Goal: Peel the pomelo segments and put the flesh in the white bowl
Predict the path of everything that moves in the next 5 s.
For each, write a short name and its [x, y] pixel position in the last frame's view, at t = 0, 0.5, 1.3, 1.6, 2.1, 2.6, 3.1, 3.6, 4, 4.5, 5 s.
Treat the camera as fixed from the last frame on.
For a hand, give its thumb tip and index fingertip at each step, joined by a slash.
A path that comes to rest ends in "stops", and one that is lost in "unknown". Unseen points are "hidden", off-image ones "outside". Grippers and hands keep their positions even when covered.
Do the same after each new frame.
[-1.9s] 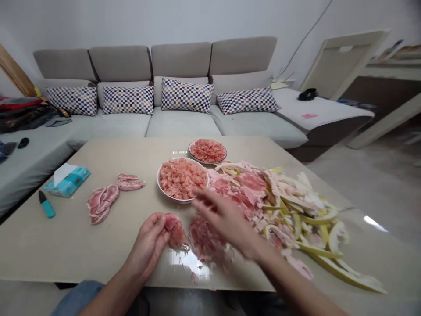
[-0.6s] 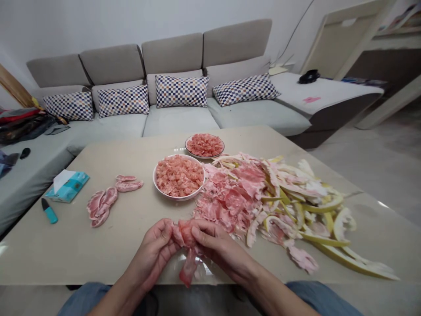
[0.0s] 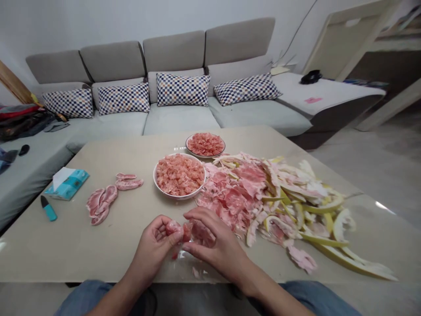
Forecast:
pink pomelo segment flesh: [178, 232] [181, 237] [181, 238] [182, 242] [179, 247] [175, 238] [173, 232] [181, 232] [180, 231] [183, 235] [181, 238]
left hand: [183, 230]/[176, 231] [187, 235]/[181, 237] [185, 230]/[173, 237] [185, 234]/[174, 239] [183, 236]/[171, 240] [177, 222]/[177, 230] [172, 217]/[172, 223] [181, 226]/[176, 221] [183, 231]/[174, 231] [189, 240]/[176, 240] [184, 238]/[175, 236]
right hand: [183, 243]/[185, 217] [187, 236]/[187, 236] [190, 237]/[185, 236] [190, 241]/[186, 238] [195, 225]/[193, 219] [192, 218]/[191, 214] [188, 160]/[180, 158] [182, 245]/[182, 224] [183, 243]/[183, 222] [185, 246]/[185, 224] [186, 242]/[181, 226]

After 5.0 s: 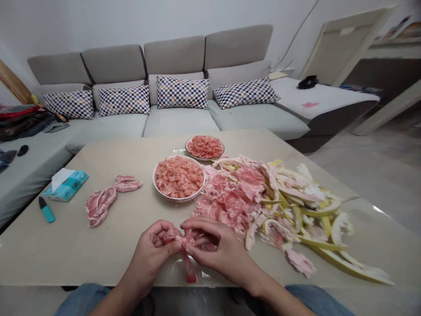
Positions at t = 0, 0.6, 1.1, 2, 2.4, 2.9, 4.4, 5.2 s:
pink pomelo segment flesh: [180, 241] [179, 239] [176, 238] [163, 224] [176, 232] [176, 232] [180, 232] [182, 236]
left hand: [183, 241]/[174, 239] [187, 240]/[177, 239] [181, 235]/[179, 229] [153, 222]/[158, 210] [169, 228]/[170, 222] [182, 232]/[183, 221] [179, 228]/[181, 220] [185, 236]/[187, 229]
right hand: [185, 245]/[181, 229] [192, 240]/[184, 239] [200, 214]/[196, 217] [190, 185]/[180, 185] [181, 240]/[181, 239] [185, 237]/[182, 242] [186, 234]/[186, 242] [189, 233]/[188, 242]

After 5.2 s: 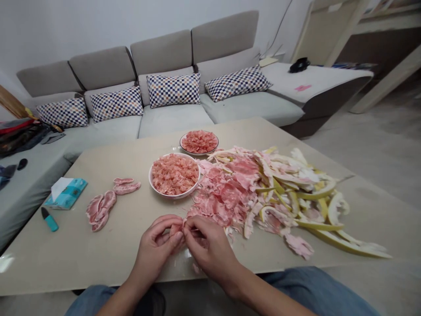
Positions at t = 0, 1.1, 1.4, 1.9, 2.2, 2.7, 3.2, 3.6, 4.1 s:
pink pomelo segment flesh: [178, 232] [169, 223] [168, 224] [170, 223] [170, 222] [171, 223] [164, 217] [174, 225] [176, 227]
thin pink pomelo membrane: hidden [183, 220] [181, 224] [181, 226] [181, 233] [184, 233] [200, 215] hidden hidden
left hand: [180, 232]/[182, 224] [171, 223]/[168, 213] [170, 222]/[166, 212] [168, 223]/[164, 211] [170, 225]/[166, 213] [169, 225]/[166, 214] [164, 221]/[163, 208] [173, 227]/[172, 216] [175, 228]/[174, 221]
right hand: [184, 228]/[184, 237] [182, 227]/[181, 235] [182, 224]/[185, 238] [182, 224]/[184, 231] [181, 224]/[181, 230] [187, 219]/[184, 225] [203, 208]/[197, 204] [186, 232]/[179, 229] [189, 228]/[186, 233]

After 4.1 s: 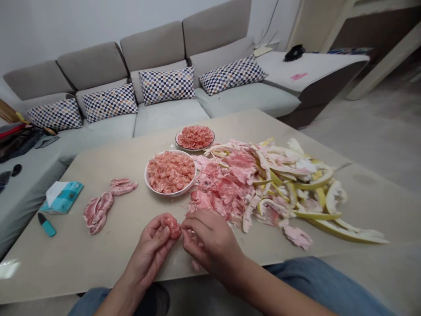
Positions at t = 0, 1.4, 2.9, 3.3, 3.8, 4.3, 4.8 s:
pink pomelo segment flesh: [172, 226] [168, 227] [167, 221] [168, 224] [169, 190] [161, 175] [166, 176]
left hand: [171, 228]/[170, 220] [174, 230]/[170, 221] [166, 219]/[169, 214] [167, 222]/[167, 211] [171, 193]/[170, 186] [162, 170]/[161, 170] [165, 173]/[162, 170]
right hand: [185, 227]/[182, 232] [187, 236]/[181, 242] [207, 203]/[207, 210] [201, 208]/[193, 202] [171, 187]/[168, 187] [176, 162]/[177, 167] [168, 173]/[170, 173]

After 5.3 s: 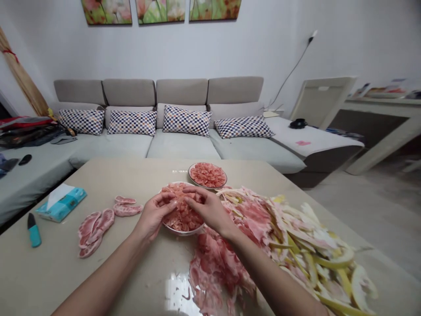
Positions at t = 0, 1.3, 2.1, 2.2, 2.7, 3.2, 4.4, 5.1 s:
pink pomelo segment flesh: [179, 198] [176, 196] [185, 204] [184, 205] [185, 208] [183, 207] [188, 206] [178, 201]
left hand: [179, 202]/[175, 197] [174, 197]/[176, 188] [185, 206]/[181, 198] [184, 204]/[183, 201] [185, 205]/[184, 204] [184, 204]/[183, 203] [193, 207]/[192, 202] [183, 200]/[180, 198]
right hand: [186, 198]/[182, 192] [190, 203]/[183, 191] [187, 207]/[184, 203] [189, 207]/[185, 204] [188, 210]/[186, 204] [190, 209]/[186, 205] [189, 209]/[187, 204] [196, 205]/[192, 202]

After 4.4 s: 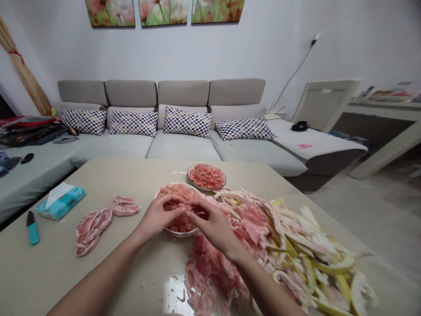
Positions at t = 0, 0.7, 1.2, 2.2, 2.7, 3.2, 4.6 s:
pink pomelo segment flesh: [184, 207] [174, 202] [186, 204] [185, 205] [186, 208] [185, 208] [172, 196]
left hand: [189, 208]/[188, 203] [179, 201]/[177, 198] [187, 206]/[185, 198] [184, 209]/[183, 200] [186, 211]/[186, 203] [187, 210]/[186, 206] [167, 201]/[171, 198]
right hand: [185, 210]/[183, 205] [192, 206]/[189, 203] [189, 207]/[187, 202] [193, 208]/[188, 199] [189, 210]/[185, 206] [187, 210]/[185, 209] [179, 196]/[176, 191]

